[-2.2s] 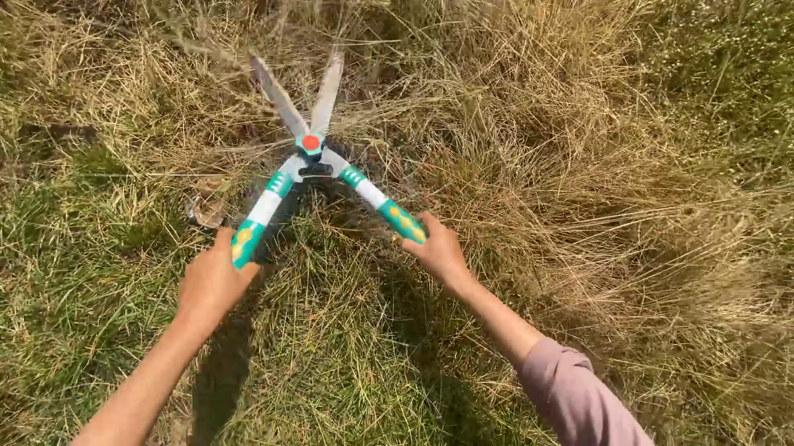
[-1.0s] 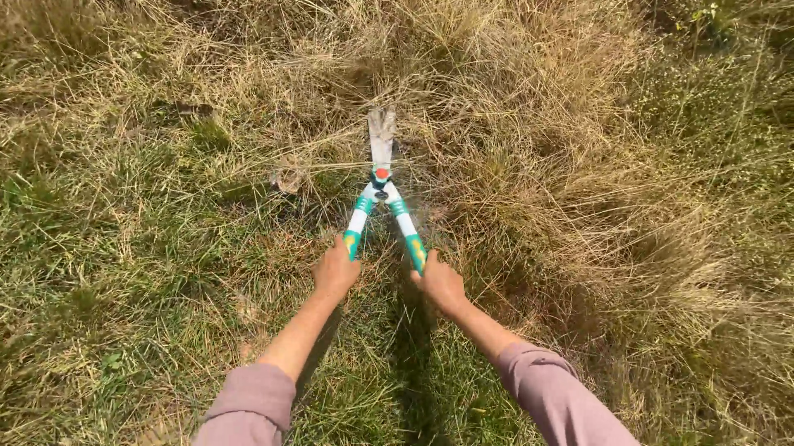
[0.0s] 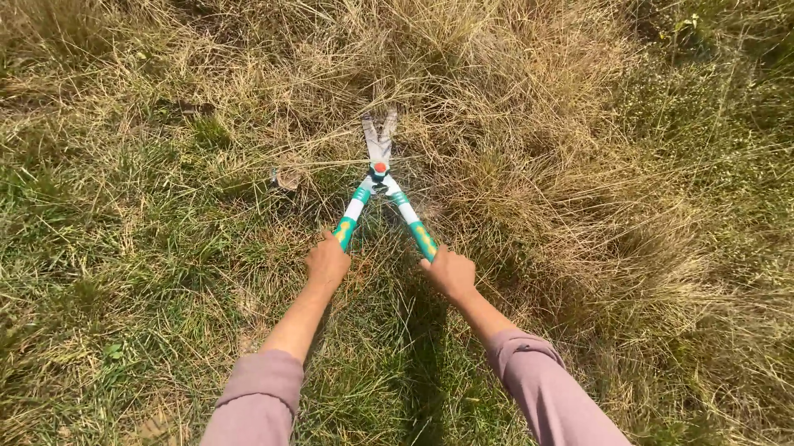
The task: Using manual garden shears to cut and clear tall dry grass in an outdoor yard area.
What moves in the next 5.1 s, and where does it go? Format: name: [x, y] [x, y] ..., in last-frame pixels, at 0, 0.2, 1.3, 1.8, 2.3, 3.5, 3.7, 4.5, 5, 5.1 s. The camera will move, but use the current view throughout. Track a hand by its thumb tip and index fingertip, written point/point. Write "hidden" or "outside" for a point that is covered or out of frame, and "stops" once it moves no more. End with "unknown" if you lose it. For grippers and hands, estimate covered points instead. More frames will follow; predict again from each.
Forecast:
green and white garden shears: [380, 175] [377, 166] [383, 174] [377, 159] [380, 150] [389, 130] [389, 137] [393, 147] [397, 151] [395, 153]
left hand: [340, 256]/[326, 236] [352, 245]/[336, 230] [325, 248]/[315, 224] [316, 240]/[308, 224] [347, 240]/[332, 219] [343, 230]/[331, 213] [349, 220]/[335, 199] [338, 225]/[326, 208] [351, 236]/[344, 220] [356, 241]/[344, 223]
right hand: [420, 257]/[440, 259] [409, 252]/[429, 249] [442, 253]/[456, 255] [447, 240]/[462, 228] [428, 230]/[443, 228] [423, 239]/[442, 234] [426, 221]/[443, 223] [439, 232]/[458, 225] [445, 232]/[462, 231] [438, 234]/[456, 234]

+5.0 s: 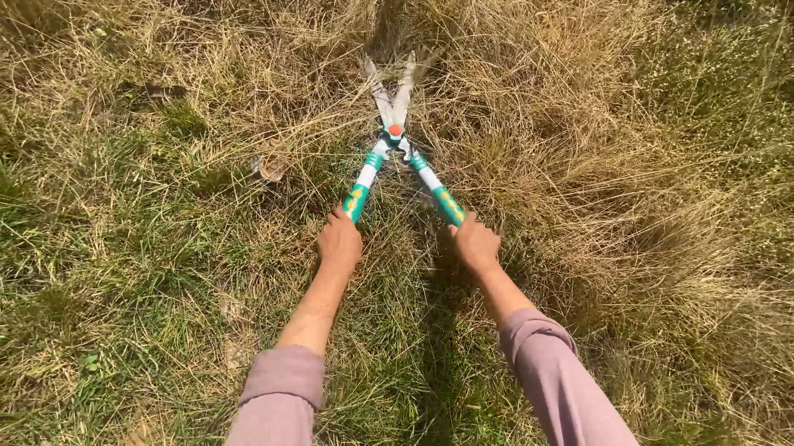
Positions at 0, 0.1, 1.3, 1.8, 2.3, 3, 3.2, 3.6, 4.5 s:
green and white garden shears: [396, 138] [393, 139] [393, 139] [369, 166] [338, 132] [344, 140] [349, 141] [360, 171] [505, 203]
left hand: [347, 232]/[339, 215] [352, 238]/[339, 218] [338, 227]/[324, 205] [299, 258]/[287, 236] [315, 228]/[294, 213] [291, 230]/[273, 208] [340, 237]/[316, 219] [322, 285]/[309, 259] [398, 261]/[408, 235]
right hand: [449, 226]/[468, 225] [442, 228]/[461, 228] [454, 228]/[471, 227] [436, 258]/[452, 257] [376, 225]/[399, 226] [412, 220]/[437, 217] [398, 224]/[420, 222] [407, 269]/[420, 255] [532, 331]/[544, 314]

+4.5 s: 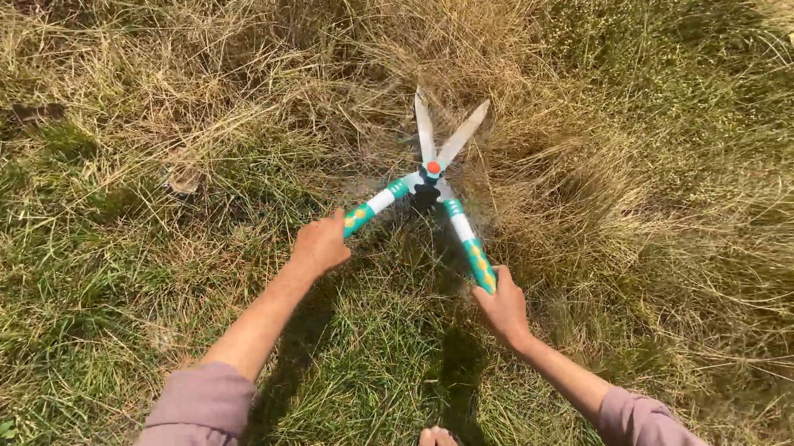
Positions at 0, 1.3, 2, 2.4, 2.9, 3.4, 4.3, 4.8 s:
green and white garden shears: [431, 176] [468, 127] [431, 106] [303, 136] [287, 143] [288, 137] [294, 138] [299, 147]
left hand: [335, 252]/[342, 224] [382, 189]/[378, 161] [359, 185]/[357, 158] [244, 255]/[230, 226] [287, 246]/[261, 232] [280, 238]/[261, 221] [274, 247]/[255, 225] [264, 257]/[242, 234]
right hand: [474, 295]/[484, 276] [517, 228]/[526, 212] [465, 203]/[476, 189] [390, 222]/[396, 199] [348, 233]/[368, 221] [347, 231]/[362, 225] [362, 231]/[379, 215] [380, 230]/[395, 218]

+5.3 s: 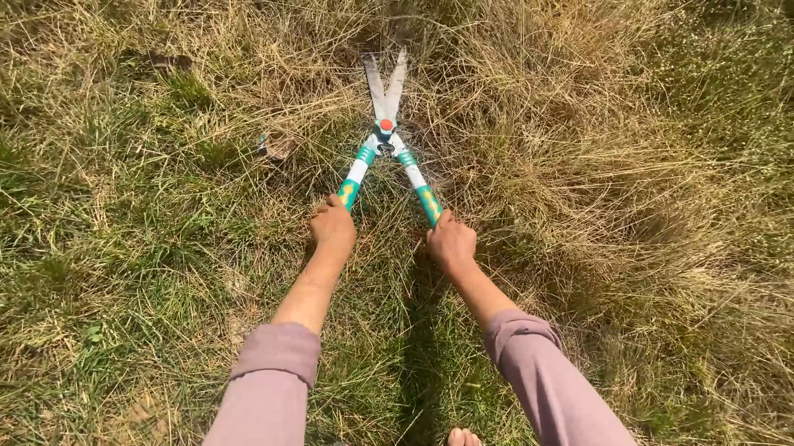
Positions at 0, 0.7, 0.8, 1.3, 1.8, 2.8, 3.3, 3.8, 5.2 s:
green and white garden shears: [386, 133] [385, 126] [386, 124] [389, 122] [389, 118] [384, 115] [386, 118] stops
left hand: [341, 221]/[330, 206] [341, 217]/[329, 198] [357, 219]/[345, 202] [360, 220]/[349, 204] [355, 214]/[344, 198] [352, 207]/[337, 194] [350, 219]/[337, 198] [348, 212]/[334, 202] [346, 213]/[332, 192]
right hand: [433, 228]/[447, 225] [434, 221]/[449, 217] [422, 221]/[436, 219] [421, 222]/[436, 220] [433, 216]/[449, 211] [417, 210]/[431, 213] [416, 218]/[434, 213] [444, 211]/[464, 213] [446, 216]/[458, 207]

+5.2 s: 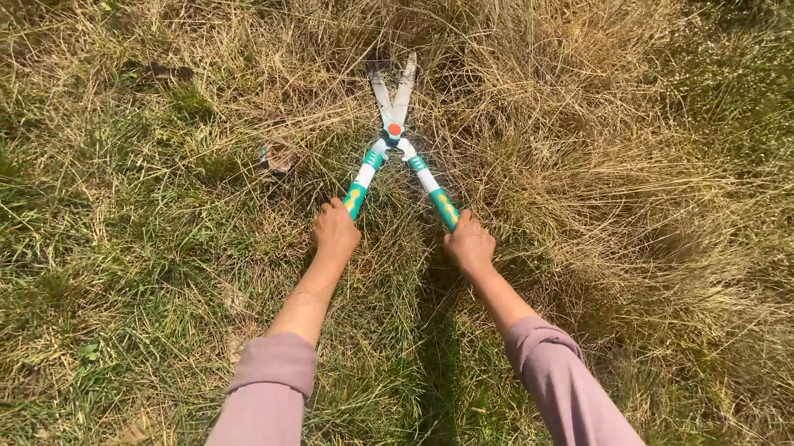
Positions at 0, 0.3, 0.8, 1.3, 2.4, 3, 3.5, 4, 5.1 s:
green and white garden shears: [393, 138] [393, 135] [392, 133] [391, 165] [522, 178] [504, 150] [418, 146] [376, 151] [386, 150]
left hand: [347, 229]/[334, 208] [346, 233]/[334, 208] [349, 234]/[340, 211] [312, 247]/[307, 224] [427, 226]/[427, 209] [449, 231]/[433, 197] [344, 226]/[334, 199] [316, 238]/[302, 213] [352, 242]/[339, 221]
right hand: [450, 234]/[463, 225] [436, 234]/[450, 228] [427, 235]/[441, 229] [450, 268]/[462, 258] [547, 295]/[567, 292] [482, 255]/[501, 257] [457, 257]/[469, 248] [431, 247]/[446, 238] [413, 251]/[433, 241]

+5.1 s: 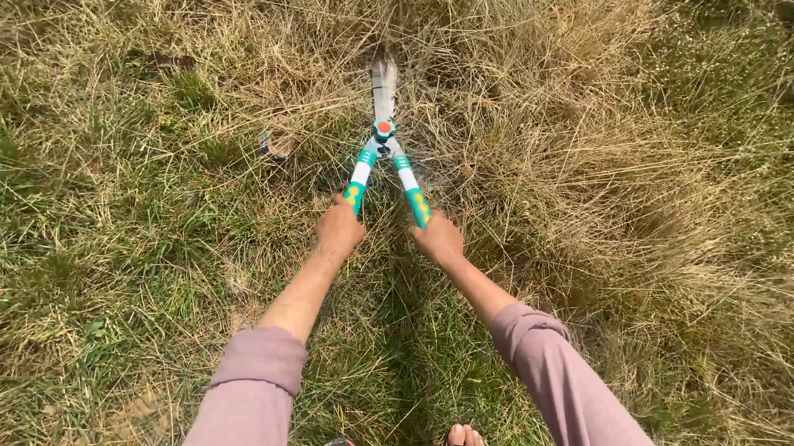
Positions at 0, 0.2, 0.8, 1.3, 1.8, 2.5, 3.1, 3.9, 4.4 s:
green and white garden shears: [383, 135] [386, 148] [390, 139] [389, 136] [388, 137] [389, 129] [390, 100] [393, 89] [397, 86]
left hand: [351, 225]/[338, 205] [319, 235]/[312, 210] [336, 222]/[326, 202] [355, 224]/[345, 207] [356, 223]/[343, 207] [354, 211]/[341, 190] [335, 181]/[324, 159] [365, 161]/[351, 142] [336, 162]/[326, 138]
right hand: [410, 231]/[429, 222] [444, 244]/[462, 225] [439, 231]/[456, 224] [426, 229]/[445, 225] [413, 230]/[434, 229] [425, 226]/[444, 226] [442, 187]/[456, 190] [429, 175]/[446, 182] [453, 168]/[470, 169]

